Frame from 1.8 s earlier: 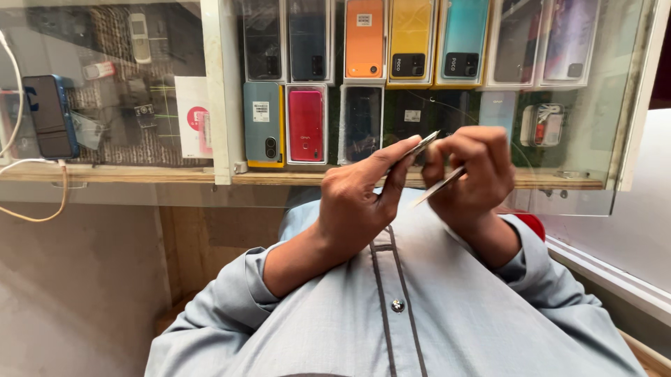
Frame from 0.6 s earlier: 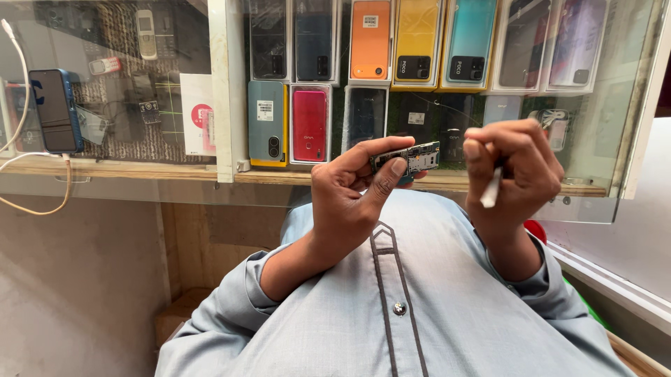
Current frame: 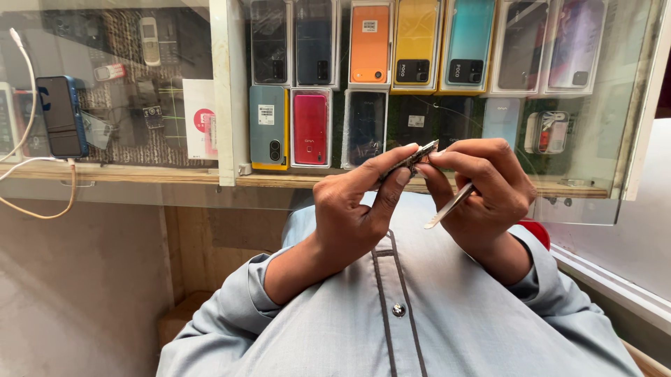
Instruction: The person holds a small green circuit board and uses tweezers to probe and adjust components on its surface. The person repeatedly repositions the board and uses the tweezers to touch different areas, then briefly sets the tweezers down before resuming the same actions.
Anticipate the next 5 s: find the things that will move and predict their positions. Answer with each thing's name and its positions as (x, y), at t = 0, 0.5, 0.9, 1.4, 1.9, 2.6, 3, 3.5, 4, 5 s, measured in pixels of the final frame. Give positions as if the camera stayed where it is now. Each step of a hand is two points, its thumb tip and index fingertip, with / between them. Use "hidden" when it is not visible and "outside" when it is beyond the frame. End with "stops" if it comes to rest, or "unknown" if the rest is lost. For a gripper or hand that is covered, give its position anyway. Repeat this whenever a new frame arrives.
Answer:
small green circuit board: (412, 160) (418, 160) (414, 159) (380, 168) (402, 190) (413, 194) (409, 194) (408, 196) (409, 197) (409, 188)
metal tweezers: (456, 200) (447, 198) (469, 223) (501, 151) (482, 178) (488, 178) (481, 191) (481, 196) (474, 204) (468, 187)
left hand: (407, 170)/(409, 142) (407, 172)/(412, 148) (401, 166)/(407, 144) (377, 152)/(372, 113) (407, 165)/(409, 114) (412, 177)/(419, 200) (413, 179)/(416, 199) stops
right hand: (416, 165)/(437, 154) (425, 156)/(440, 159) (459, 169)/(465, 173) (476, 117)/(485, 121) (436, 189)/(426, 193) (450, 188)/(433, 205) (439, 191)/(425, 194) (434, 188)/(426, 190) (432, 191)/(427, 190) (431, 185)/(421, 191)

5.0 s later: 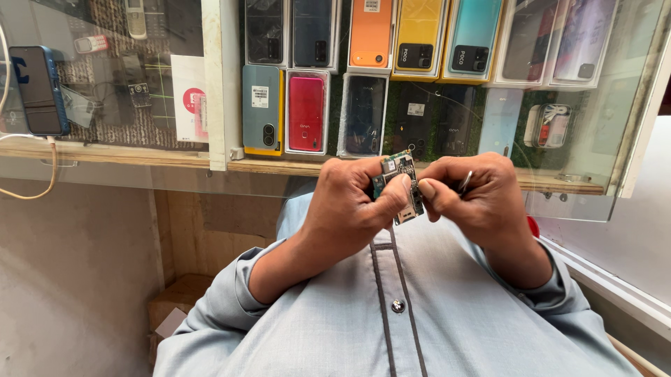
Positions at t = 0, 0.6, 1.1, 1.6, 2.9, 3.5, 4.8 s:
small green circuit board: (403, 187) (393, 187) (391, 188) (388, 195) (391, 193) (390, 188) (400, 184)
metal tweezers: (463, 184) (470, 174) (447, 202) (428, 228) (437, 208) (432, 212) (460, 161)
left hand: (409, 180)/(407, 199) (397, 170)/(401, 191) (395, 171)/(397, 194) (394, 176)/(394, 200) (396, 179)/(401, 198) (398, 173)/(397, 195) (406, 177)/(399, 191)
right hand: (426, 184)/(416, 190) (415, 179)/(420, 165) (408, 187)/(410, 181) (407, 198)/(404, 191) (405, 193)/(408, 188) (407, 186)/(408, 186) (429, 181)/(420, 180)

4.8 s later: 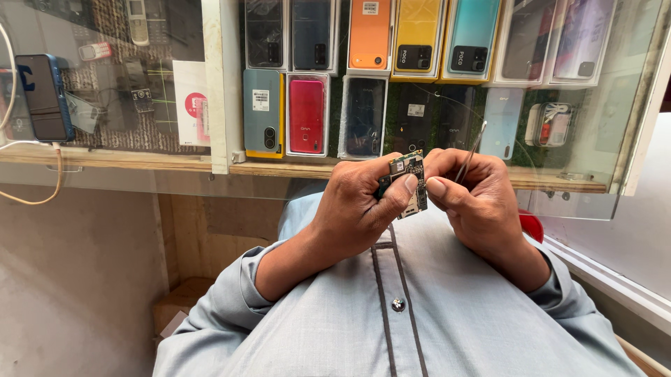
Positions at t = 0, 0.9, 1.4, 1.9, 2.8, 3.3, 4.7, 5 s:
small green circuit board: (407, 185) (407, 190) (408, 190) (406, 188) (405, 185) (422, 178) (425, 157) (434, 155)
metal tweezers: (467, 162) (472, 164) (477, 162) (477, 164) (576, 178) (525, 211) (537, 209) (553, 210)
left hand: (413, 179)/(406, 192) (416, 183)/(408, 194) (418, 183)/(410, 196) (413, 178)/(413, 191) (408, 171)/(409, 193) (407, 165)/(424, 185) (422, 146)/(445, 151) (430, 142)/(454, 141)
right hand: (435, 182)/(426, 181) (436, 189)/(431, 191) (431, 191)/(439, 193) (439, 187)/(433, 191) (573, 168)/(500, 181) (489, 191)/(485, 173) (491, 180)/(487, 160) (505, 176)/(501, 154)

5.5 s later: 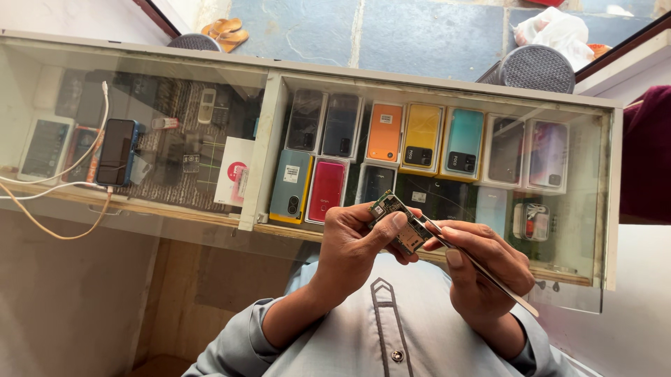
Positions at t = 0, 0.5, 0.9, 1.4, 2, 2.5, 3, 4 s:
metal tweezers: (481, 268) (481, 270) (486, 267) (479, 263) (479, 275) (470, 268) (452, 273) (453, 276)
right hand: (450, 241)/(446, 227) (455, 245)/(453, 227) (459, 245)/(462, 227) (457, 243)/(460, 225) (446, 241)/(450, 232) (440, 232)/(443, 228) (427, 237)/(429, 232) (425, 243)/(433, 236)

